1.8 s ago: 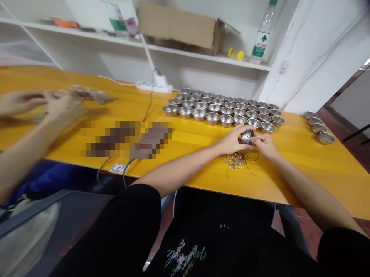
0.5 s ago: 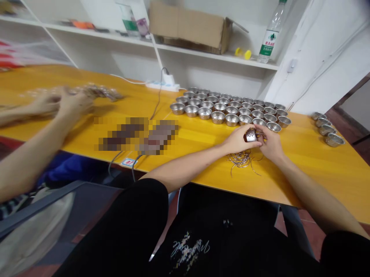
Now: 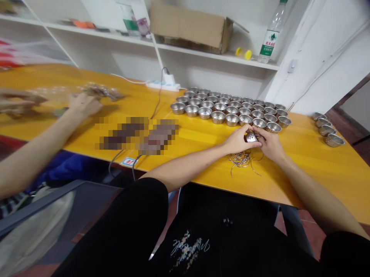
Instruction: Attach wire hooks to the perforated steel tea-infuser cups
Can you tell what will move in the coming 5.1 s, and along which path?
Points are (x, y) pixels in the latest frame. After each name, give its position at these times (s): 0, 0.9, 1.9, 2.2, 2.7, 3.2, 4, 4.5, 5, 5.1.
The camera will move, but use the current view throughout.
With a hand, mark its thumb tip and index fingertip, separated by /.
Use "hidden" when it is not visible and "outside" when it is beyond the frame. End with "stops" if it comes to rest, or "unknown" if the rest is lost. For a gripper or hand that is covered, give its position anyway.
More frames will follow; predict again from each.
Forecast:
perforated steel infuser cup: (251, 136) (253, 137) (296, 132) (338, 138) (341, 150) (315, 145) (310, 117) stops
left hand: (260, 145)/(254, 133) (261, 146)/(254, 134) (251, 137)/(255, 130) stops
right hand: (259, 139)/(250, 128) (260, 139)/(250, 128) (301, 125)/(298, 121) (345, 134)/(346, 132) (348, 147)/(348, 145) (320, 141)/(320, 132) (308, 141)/(308, 138) (302, 127)/(305, 125) (294, 116)/(301, 116) (293, 116)/(301, 116)

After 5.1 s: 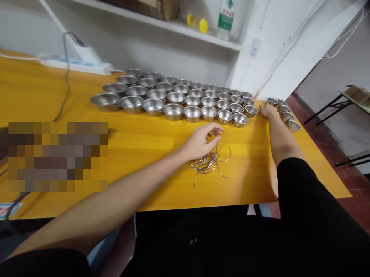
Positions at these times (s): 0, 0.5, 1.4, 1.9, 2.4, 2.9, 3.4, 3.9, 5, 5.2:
perforated steel infuser cup: (250, 111) (250, 111) (217, 119) (198, 107) (204, 112) (206, 114) (208, 118) (211, 119) (214, 119) (214, 119)
thin curved wire hook: hidden hidden hidden hidden hidden (216, 139) (217, 136) (221, 124) stops
left hand: (218, 138)/(223, 133) (220, 140)/(225, 136) (214, 139)/(217, 108) (199, 106)/(197, 99) (200, 107)/(200, 103) (202, 110)/(202, 107) (202, 116)/(206, 111) (209, 120)/(214, 110) (212, 124)/(216, 111) (212, 124)/(216, 110)
right hand: (260, 105)/(266, 105) (256, 102)/(255, 100) (217, 136)/(215, 135) (218, 141)/(217, 138) (215, 152)/(215, 152) (218, 137)/(217, 138) (218, 136)/(216, 135) (224, 126)/(224, 122) (225, 125)/(222, 123) (224, 127)/(219, 125)

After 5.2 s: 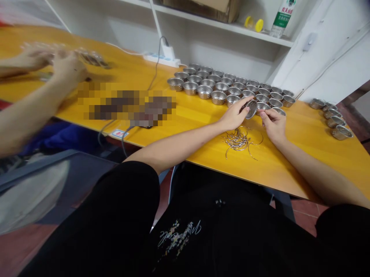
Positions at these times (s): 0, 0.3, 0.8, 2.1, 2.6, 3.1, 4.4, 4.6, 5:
perforated steel infuser cup: (250, 109) (250, 109) (251, 109) (249, 109) (251, 114) stops
thin curved wire hook: (258, 111) (259, 111) (260, 110) (257, 112) (255, 121) hidden hidden hidden hidden
left hand: (248, 110)/(255, 98) (246, 111)/(255, 97) (246, 114)/(255, 98) (245, 116)/(256, 99) (244, 120)/(258, 108) (247, 123)/(262, 111) (246, 123)/(259, 114) stops
right hand: (260, 113)/(255, 112) (260, 112)/(256, 111) (262, 111)/(259, 109) (259, 113)/(254, 116) (256, 121)/(254, 130) (250, 123)/(250, 133) stops

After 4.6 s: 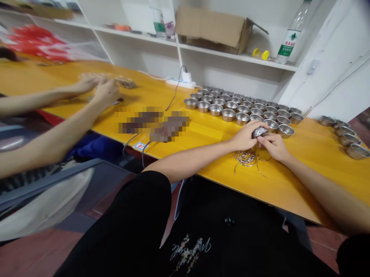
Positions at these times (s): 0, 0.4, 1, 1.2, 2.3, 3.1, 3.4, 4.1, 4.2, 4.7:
right hand: (256, 137)/(259, 148) (257, 138)/(259, 148) (260, 137)/(264, 147) stops

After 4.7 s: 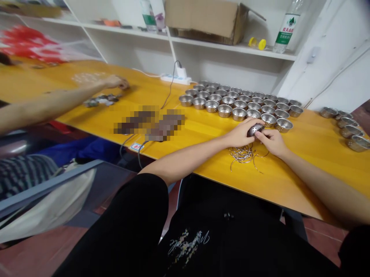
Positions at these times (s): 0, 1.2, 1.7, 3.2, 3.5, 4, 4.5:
left hand: (252, 136)/(265, 126) (253, 136)/(265, 126) (258, 137)/(266, 126) (251, 128)/(254, 128) (251, 127)/(254, 127) (248, 125)/(254, 119) (253, 135)/(259, 121)
right hand: (254, 132)/(263, 143) (254, 132)/(261, 143) (256, 132)/(263, 143) (258, 131)/(254, 128) (259, 131)/(256, 129) (258, 131)/(253, 124) (255, 137)/(250, 131)

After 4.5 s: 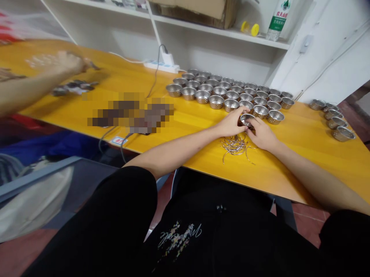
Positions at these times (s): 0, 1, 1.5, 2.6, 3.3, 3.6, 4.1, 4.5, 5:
right hand: (247, 130)/(242, 123) (247, 127)/(249, 121) (247, 128)/(246, 116) (247, 128)/(244, 113) (247, 128)/(242, 119) (247, 129)/(245, 126) (248, 128)/(247, 119) (248, 128)/(245, 113) (248, 128)/(244, 113)

